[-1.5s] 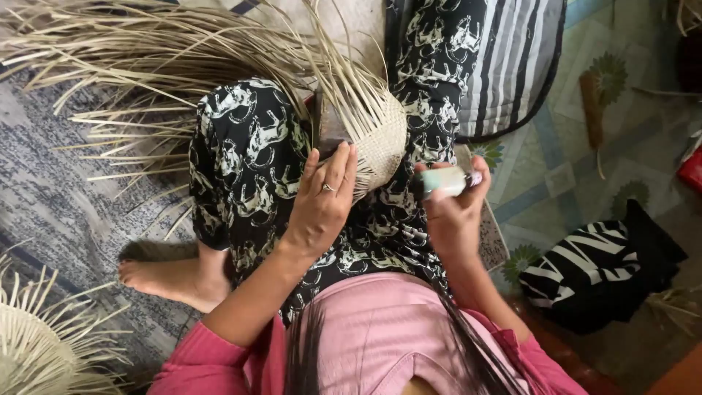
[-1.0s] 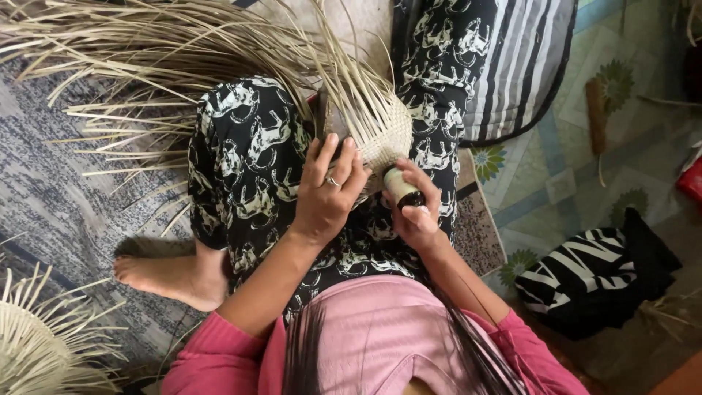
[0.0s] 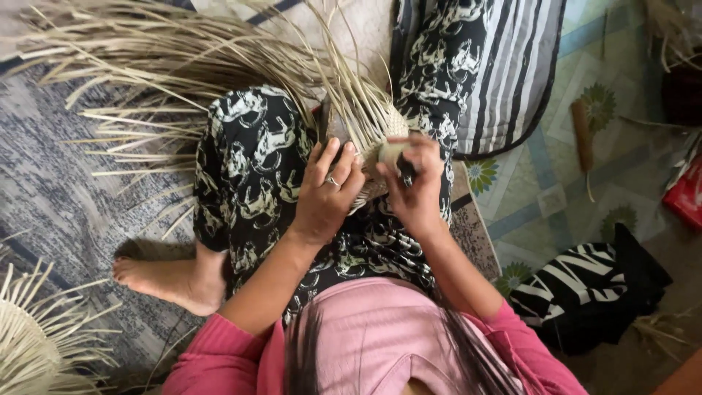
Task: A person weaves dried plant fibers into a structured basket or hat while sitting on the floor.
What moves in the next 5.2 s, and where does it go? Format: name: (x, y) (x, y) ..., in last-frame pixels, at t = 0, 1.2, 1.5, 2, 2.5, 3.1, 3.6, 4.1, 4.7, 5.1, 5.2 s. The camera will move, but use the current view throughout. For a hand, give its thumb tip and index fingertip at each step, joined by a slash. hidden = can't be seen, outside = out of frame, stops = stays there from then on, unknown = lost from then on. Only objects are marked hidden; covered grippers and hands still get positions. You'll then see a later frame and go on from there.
small dark bottle with pale label: (399, 162) (406, 186) (386, 147) (386, 155) (388, 164) (391, 175) (439, 147) (461, 121) (523, 190) stops
partly woven straw basket with long loose fibers: (371, 140) (368, 137) (364, 133) (368, 130) (372, 133) (374, 139) (374, 152) (376, 156) (374, 151) (378, 157) (373, 158)
left hand: (360, 162)/(357, 159) (367, 170)/(360, 155) (364, 168)/(360, 156) (359, 170)/(362, 155) (357, 170)/(364, 157) (359, 168)/(360, 158) (370, 177)/(362, 162) (376, 184)/(360, 166) (373, 179)/(363, 161) (356, 148)/(320, 101) (366, 150)/(324, 100)
right hand: (380, 159)/(401, 151) (381, 189)/(403, 193) (359, 149)/(388, 147) (361, 157)/(383, 162) (363, 164)/(384, 173) (366, 176)/(386, 187) (412, 144)/(450, 135) (430, 108)/(470, 93) (513, 181)/(536, 183) (535, 182)/(572, 187) (532, 161)/(543, 164)

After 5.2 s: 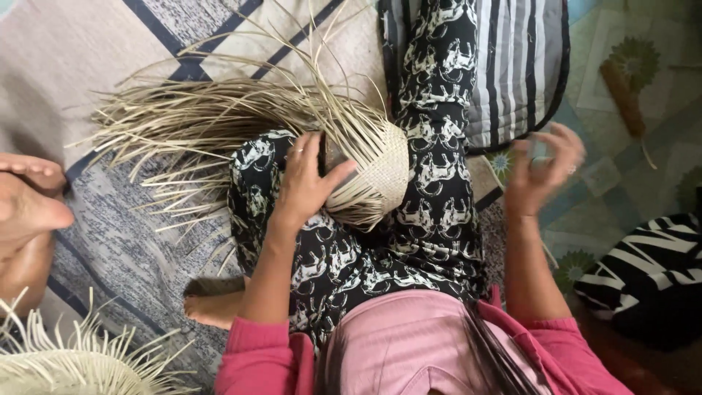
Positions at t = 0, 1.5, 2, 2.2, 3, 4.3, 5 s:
left hand: (356, 165)/(320, 133) (364, 179)/(363, 139) stops
right hand: (522, 136)/(537, 136) (380, 167)/(388, 165) (374, 165)/(385, 165) (374, 168)/(384, 166) (368, 172)/(382, 169) stops

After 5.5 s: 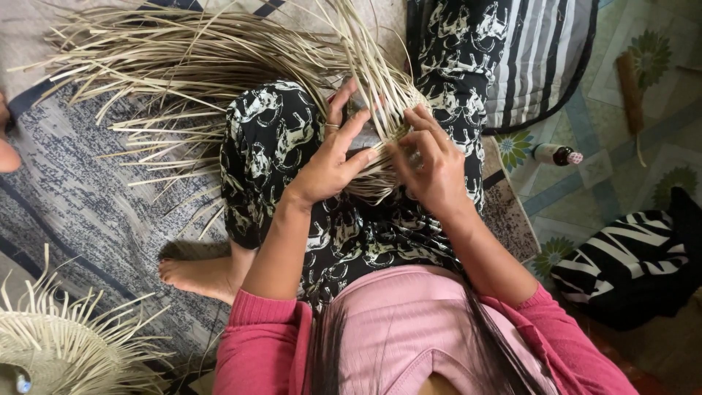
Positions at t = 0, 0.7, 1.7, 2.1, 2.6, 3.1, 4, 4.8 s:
small dark bottle with pale label: (556, 155) (556, 155) (552, 141) (409, 173) (409, 163) (408, 164) (402, 153) (408, 164)
partly woven straw basket with long loose fibers: (385, 140) (392, 136) (388, 134) (381, 125) (376, 119) (378, 123) (374, 121) (372, 125)
left hand: (377, 152)/(384, 107) (388, 156)/(386, 103) (382, 148)/(375, 108) (378, 138)/(373, 112) (379, 136)/(368, 116) (379, 140)/(367, 115) (377, 135)/(365, 110) (373, 139)/(363, 114)
right hand: (390, 144)/(404, 141) (390, 148)/(406, 146) (505, 145)/(548, 140) (385, 174)/(401, 186) (386, 167)/(408, 175) (382, 168)/(406, 175) (383, 156)/(405, 161) (391, 170)/(418, 173)

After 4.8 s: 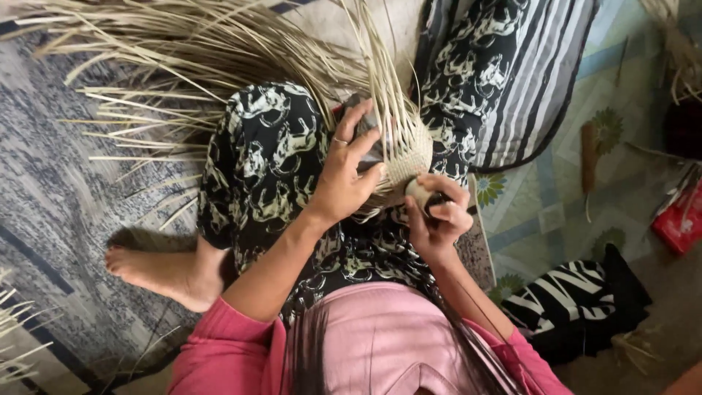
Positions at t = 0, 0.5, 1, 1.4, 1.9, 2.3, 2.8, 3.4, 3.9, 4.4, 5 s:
small dark bottle with pale label: (427, 197) (428, 197) (448, 200) (466, 149) (525, 226) stops
partly woven straw basket with long loose fibers: (392, 149) (396, 151) (397, 162) (396, 167) (395, 167) (396, 166) (402, 171) (402, 173) (403, 167) (403, 160) (400, 173)
left hand: (389, 163)/(387, 137) (392, 167)/(389, 141) (391, 169)/(391, 138) (390, 172)/(389, 149) (387, 181)/(367, 103) (388, 174)/(387, 156) (391, 166)/(417, 130) (388, 172)/(390, 163) (398, 167)/(395, 163) (399, 164)/(398, 148) (403, 168)/(398, 138)
right hand: (407, 199)/(436, 209) (407, 198)/(433, 208) (427, 202)/(452, 215) (440, 136)/(478, 130) (519, 213)/(549, 218) (539, 189)/(560, 192) (428, 180)/(431, 160) (422, 175)/(426, 159) (408, 171)/(406, 139) (398, 174)/(403, 172) (413, 169)/(413, 163)

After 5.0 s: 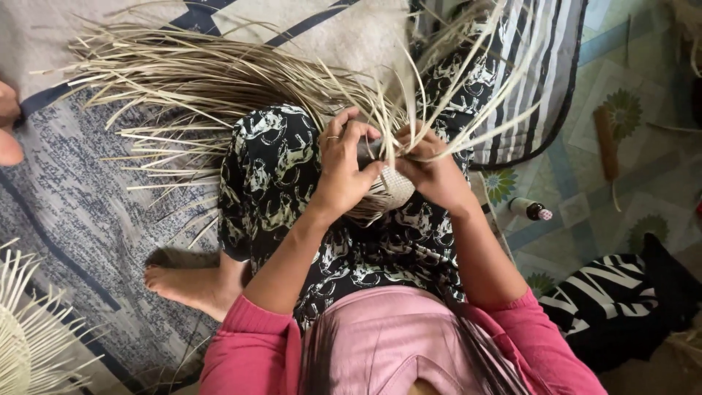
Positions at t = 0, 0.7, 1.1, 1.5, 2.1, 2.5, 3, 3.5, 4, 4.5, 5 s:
left hand: (387, 166)/(375, 138) (394, 158)/(376, 128) (386, 154)/(372, 126) (394, 157)/(384, 122) (384, 149)/(378, 129) (396, 149)/(385, 125) (394, 155)/(385, 127) (400, 158)/(388, 130) (406, 142)/(389, 138) (396, 126)/(369, 111) (281, 36)/(226, 42)
right hand: (390, 163)/(391, 157) (388, 158)/(389, 145) (398, 175)/(398, 166) (392, 154)/(398, 145) (405, 172)/(409, 152) (396, 152)/(398, 147) (412, 166)/(409, 162) (404, 147)/(410, 145) (409, 176)/(418, 168) (396, 177)/(420, 159) (464, 201)/(527, 176)

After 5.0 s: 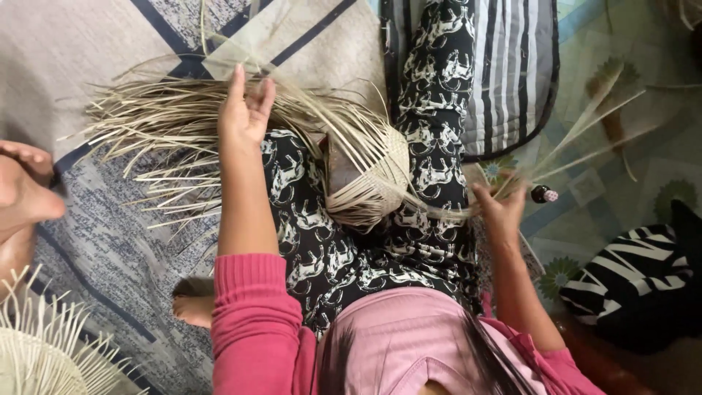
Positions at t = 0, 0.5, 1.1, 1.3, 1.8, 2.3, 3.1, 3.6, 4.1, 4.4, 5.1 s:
single dried straw strand: hidden hidden hidden hidden hidden (264, 253) (261, 254) (243, 277) (263, 179) (162, 224) (165, 257)
left hand: (257, 70)/(215, 84) (396, 184)/(401, 167) (390, 192)/(397, 176) (392, 189)/(402, 173) (378, 156)/(378, 151) (338, 177)/(345, 173) (332, 190)/(326, 186) (321, 195)/(320, 191) (198, 164)/(203, 159) (209, 164)/(193, 158) (222, 226)/(220, 230)
right hand: (463, 191)/(520, 156) (403, 154)/(396, 149) (390, 160)/(389, 156) (390, 154)/(388, 151) (282, 259)/(278, 256) (374, 177)/(360, 165) (372, 152)/(371, 147) (316, 203)/(313, 179) (320, 200)/(322, 185) stops

